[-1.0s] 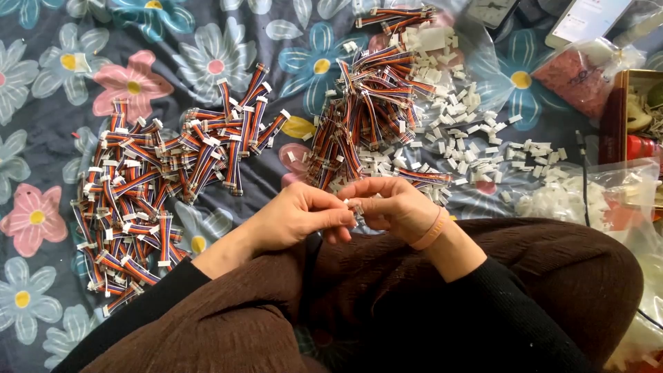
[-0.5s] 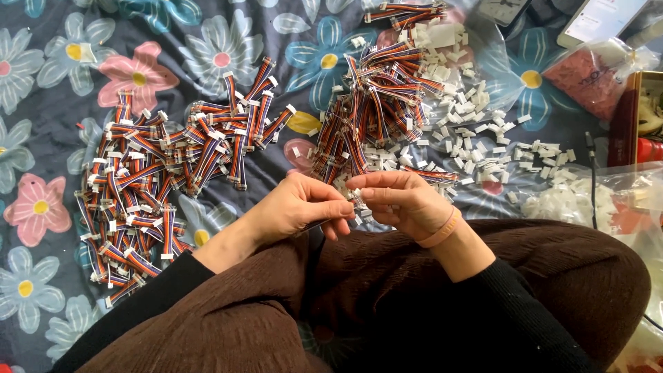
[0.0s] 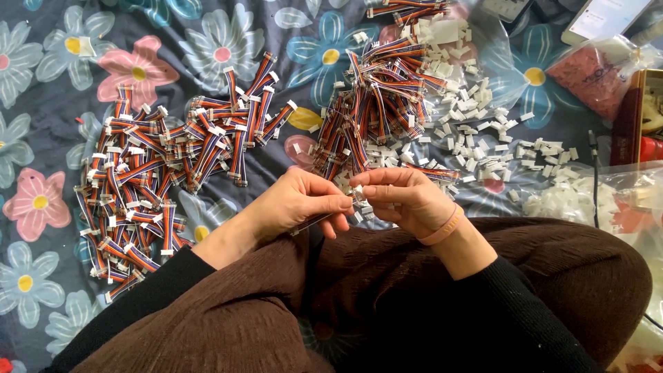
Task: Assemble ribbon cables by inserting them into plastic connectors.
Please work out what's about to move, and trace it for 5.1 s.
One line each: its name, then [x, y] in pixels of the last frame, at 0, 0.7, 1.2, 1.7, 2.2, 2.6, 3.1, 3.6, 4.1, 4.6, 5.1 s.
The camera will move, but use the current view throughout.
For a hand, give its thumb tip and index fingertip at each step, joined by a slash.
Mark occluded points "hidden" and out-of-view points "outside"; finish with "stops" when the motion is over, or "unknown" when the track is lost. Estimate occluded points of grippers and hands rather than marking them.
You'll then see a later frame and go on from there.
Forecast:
multicolored ribbon cable: [318, 219] [316, 217] [317, 219] [318, 218] [316, 217] [316, 218] [316, 218] [325, 217] [327, 211] [334, 208] [336, 207]
left hand: [353, 204]/[355, 212] [350, 204]/[350, 210] [351, 206]/[351, 212] [351, 205]/[352, 209] [350, 203]/[352, 211] [347, 203]/[349, 211] [347, 208]/[347, 213] [345, 205]/[346, 217] [342, 197]/[343, 214] [341, 201]/[345, 214] [343, 198]/[338, 216]
right hand: [365, 194]/[357, 183] [363, 193]/[356, 182] [361, 196]/[356, 181] [364, 192]/[360, 180] [362, 196]/[358, 183] [362, 197]/[356, 185] [362, 197]/[358, 188] [354, 203]/[355, 193] stops

